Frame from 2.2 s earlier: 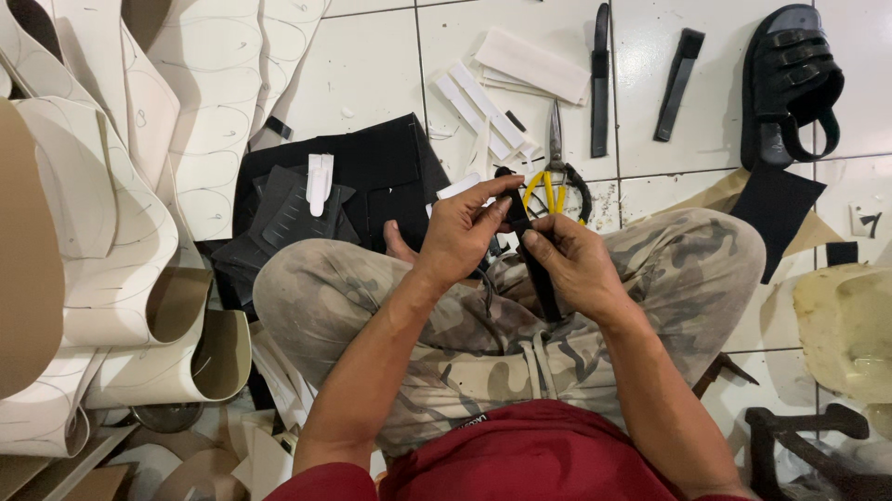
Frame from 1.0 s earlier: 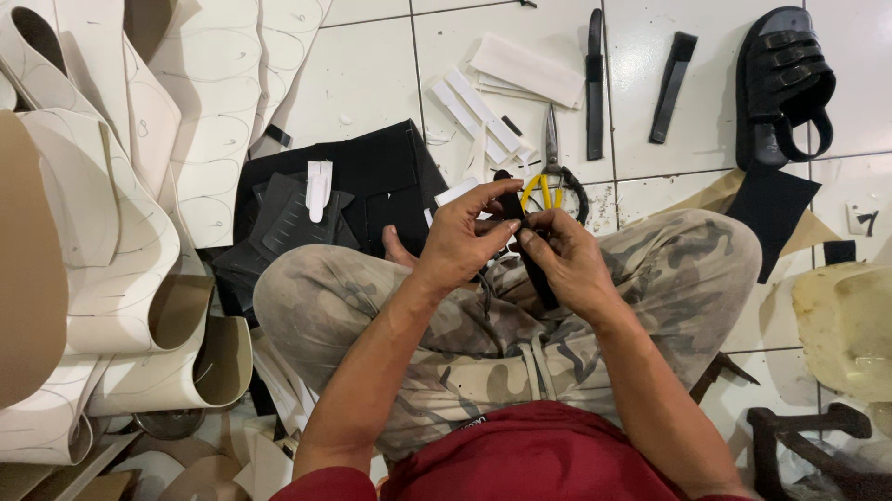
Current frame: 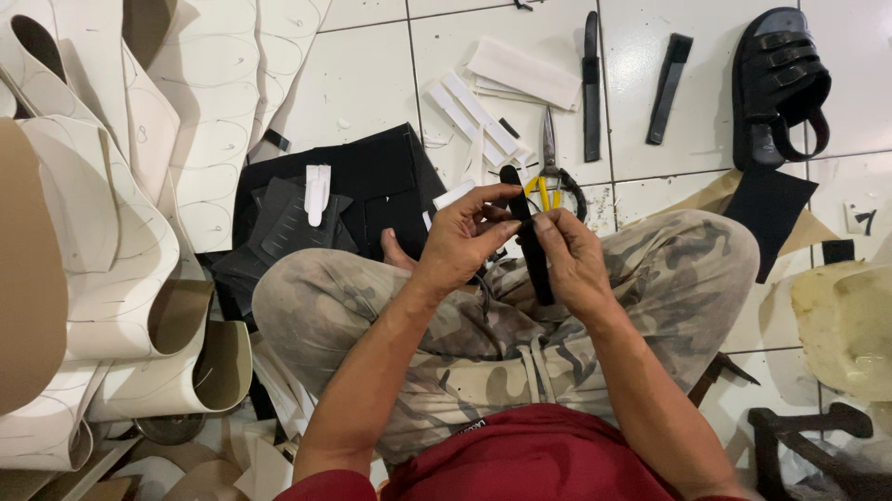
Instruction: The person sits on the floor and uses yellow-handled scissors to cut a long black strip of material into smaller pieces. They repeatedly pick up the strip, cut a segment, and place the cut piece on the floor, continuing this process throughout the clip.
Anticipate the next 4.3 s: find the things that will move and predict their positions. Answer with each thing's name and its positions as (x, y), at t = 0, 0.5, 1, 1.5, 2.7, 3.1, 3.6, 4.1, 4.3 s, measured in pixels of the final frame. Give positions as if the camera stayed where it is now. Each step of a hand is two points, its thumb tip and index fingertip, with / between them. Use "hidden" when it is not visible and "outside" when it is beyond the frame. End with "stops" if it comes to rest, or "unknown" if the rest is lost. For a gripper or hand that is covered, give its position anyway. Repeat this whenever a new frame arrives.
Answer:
long black strap: (528, 237) (535, 235) (519, 237) (518, 215) (509, 221) (595, 165) (617, 88) stops
long black strap: (668, 89) (668, 89) (668, 89) (668, 89) (668, 89) (668, 89) (668, 89) (669, 90) (684, 97)
left hand: (516, 227)/(515, 189) (508, 227)/(499, 190) (511, 217)/(502, 192) (508, 208)/(497, 181) (503, 197)/(492, 172) (525, 215)/(517, 194) (540, 219)/(538, 201) (497, 175)/(496, 164) (419, 133)/(415, 126)
right hand: (543, 219)/(529, 232) (535, 227)/(534, 235) (518, 242)/(519, 224) (522, 237)/(518, 217) (522, 255)/(523, 239) (599, 192)/(604, 169) (629, 101)/(641, 87) (657, 121)/(686, 115) (663, 123)/(685, 118)

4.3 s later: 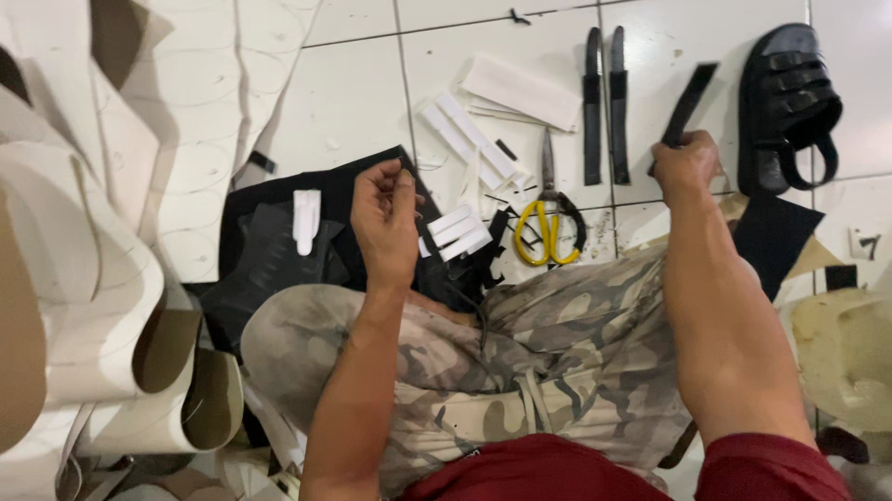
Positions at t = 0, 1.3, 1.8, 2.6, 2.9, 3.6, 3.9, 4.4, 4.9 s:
yellow-handled scissors: (549, 196) (549, 196) (549, 196) (549, 196) (549, 196) (549, 196) (543, 200) (543, 227) (509, 303)
long black strap: (682, 116) (533, 311) (524, 283) (514, 274) (518, 276) (498, 273) (491, 278) (494, 292) (491, 301)
left hand: (405, 177)/(400, 168) (505, 262)/(506, 273) (507, 273)/(514, 274) (521, 285)/(501, 263) (509, 271)/(496, 272) (506, 272)/(496, 238) (491, 267)/(471, 224) (489, 261)/(485, 242) (477, 254)/(471, 236)
right hand: (660, 143)/(683, 137) (519, 302)/(526, 282) (517, 280)/(531, 277) (519, 281)/(526, 276) (543, 266)/(541, 260) (551, 221)/(552, 217) (533, 248)/(558, 225) (515, 250)/(535, 264) (499, 332)/(491, 309)

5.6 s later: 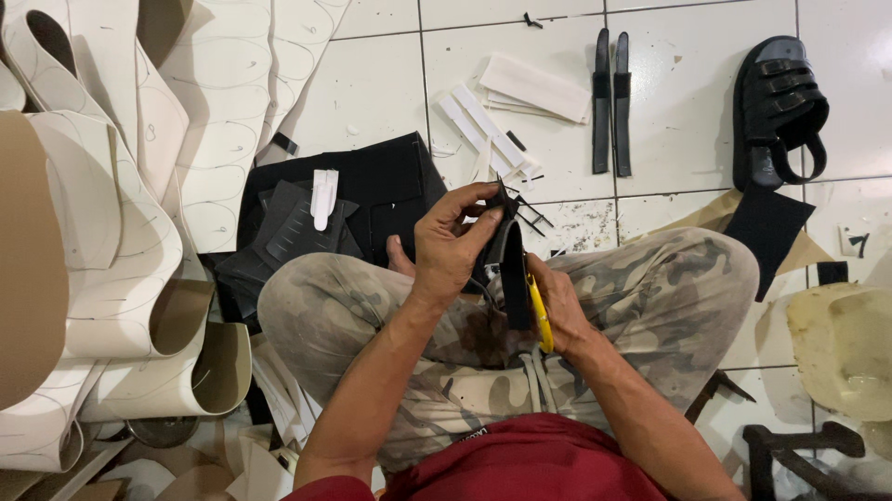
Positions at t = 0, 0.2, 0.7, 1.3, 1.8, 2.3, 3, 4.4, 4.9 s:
yellow-handled scissors: (525, 267) (525, 268) (543, 244) (595, 217) (581, 199) (580, 220) (522, 275) stops
long black strap: (510, 259) (510, 260) (506, 245) (544, 212) (545, 199) (502, 185) (470, 153) stops
left hand: (499, 211)/(492, 190) (499, 211)/(492, 190) (497, 209)/(469, 170) (516, 244)/(508, 227) (524, 240)/(531, 226) (515, 222)/(502, 212) (482, 202)/(473, 182) stops
right hand: (498, 304)/(516, 285) (514, 290)/(520, 289) (526, 255)/(526, 269) (548, 227)/(554, 225) (550, 227)/(567, 224) (531, 238)/(550, 237) (518, 296)/(512, 297) (520, 288)/(521, 300) (520, 287)/(524, 304)

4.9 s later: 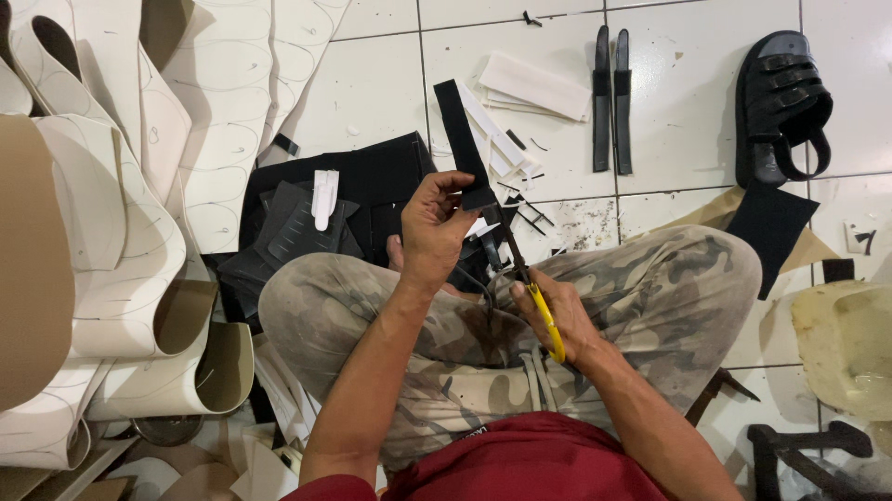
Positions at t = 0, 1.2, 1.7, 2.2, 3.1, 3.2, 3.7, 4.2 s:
yellow-handled scissors: (523, 273) (573, 176) stops
long black strap: (466, 153) (531, 241) (605, 235) (585, 238) (575, 272) (565, 277) (542, 277) (545, 283)
left hand: (480, 197)/(467, 180) (528, 236)/(525, 249) (429, 189)/(420, 179) (511, 236)/(500, 225) (512, 215)/(497, 208) (506, 209)/(494, 197) (503, 202)/(493, 184) (507, 202)/(498, 192)
right hand: (519, 285)/(524, 302) (534, 241)/(529, 227) (621, 198)/(618, 200) (596, 204)/(593, 207) (554, 236)/(554, 226) (552, 244)/(547, 237) (530, 251)/(528, 250) (530, 251)/(528, 250)

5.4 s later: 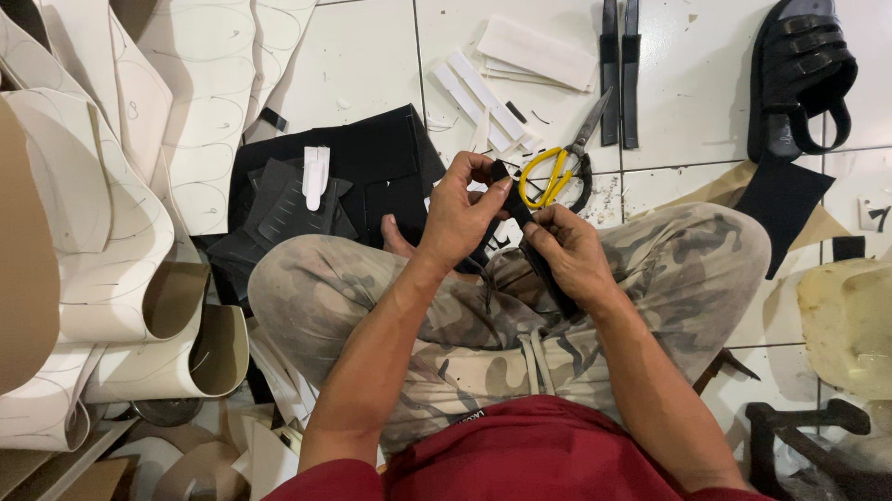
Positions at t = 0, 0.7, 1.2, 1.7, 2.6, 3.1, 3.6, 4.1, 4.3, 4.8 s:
long black strap: (544, 263) (546, 266) (547, 265) (546, 264) (537, 239) (540, 229) (547, 242) (544, 236) (542, 234) (538, 230)
short black rounded strip: (509, 189) (510, 191) (511, 188) (510, 188) (511, 181) (519, 169) (524, 189) (525, 179) (523, 176) (516, 170)
left hand: (506, 182)/(497, 172) (506, 181)/(498, 171) (521, 195)/(503, 173) (525, 213)/(505, 173) (526, 203)/(509, 167) (523, 199)/(516, 177) (536, 208)/(527, 199) (530, 205)/(522, 197) (528, 201)/(522, 194) (533, 200)/(514, 171)
right hand: (527, 229)/(526, 228) (528, 233)/(525, 234) (531, 231)/(530, 234) (529, 232)/(527, 232) (527, 221)/(522, 220) (532, 220)/(536, 207) (544, 206)/(538, 214) (559, 198)/(543, 209) (536, 219)/(531, 222) (535, 220)/(536, 227)

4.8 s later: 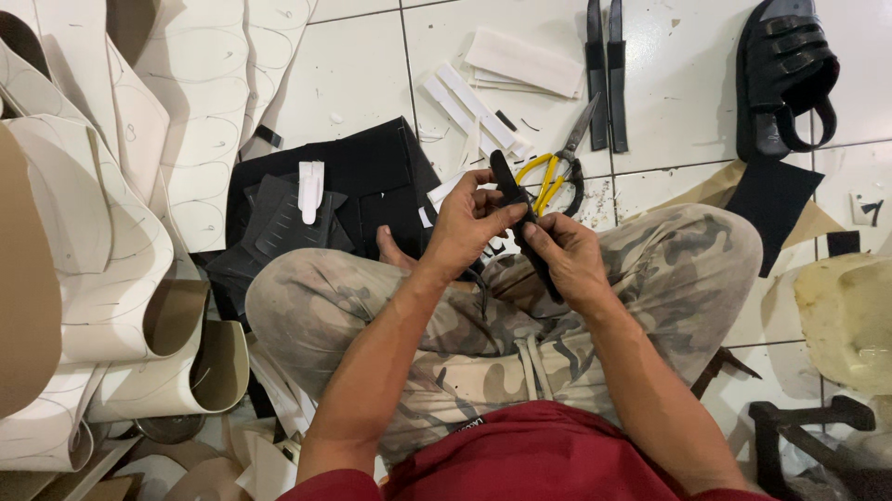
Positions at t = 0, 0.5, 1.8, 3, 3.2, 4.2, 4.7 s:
long black strap: (530, 237) (528, 245) (530, 242) (536, 214) (588, 150) (623, 89) (623, 89)
short black rounded strip: (506, 178) (510, 184) (507, 186) (509, 158) (577, 91) hidden hidden
left hand: (523, 208)/(503, 179) (528, 212)/(516, 188) (527, 212)/(514, 192) (526, 181)/(510, 179) (495, 159)/(485, 156) (458, 220)/(450, 211) (454, 223)/(452, 216)
right hand: (527, 227)/(528, 234) (527, 226)/(525, 229) (520, 224)/(519, 218) (536, 218)/(528, 208) (587, 167)/(585, 152) (529, 210)/(539, 205) (533, 204)/(545, 200)

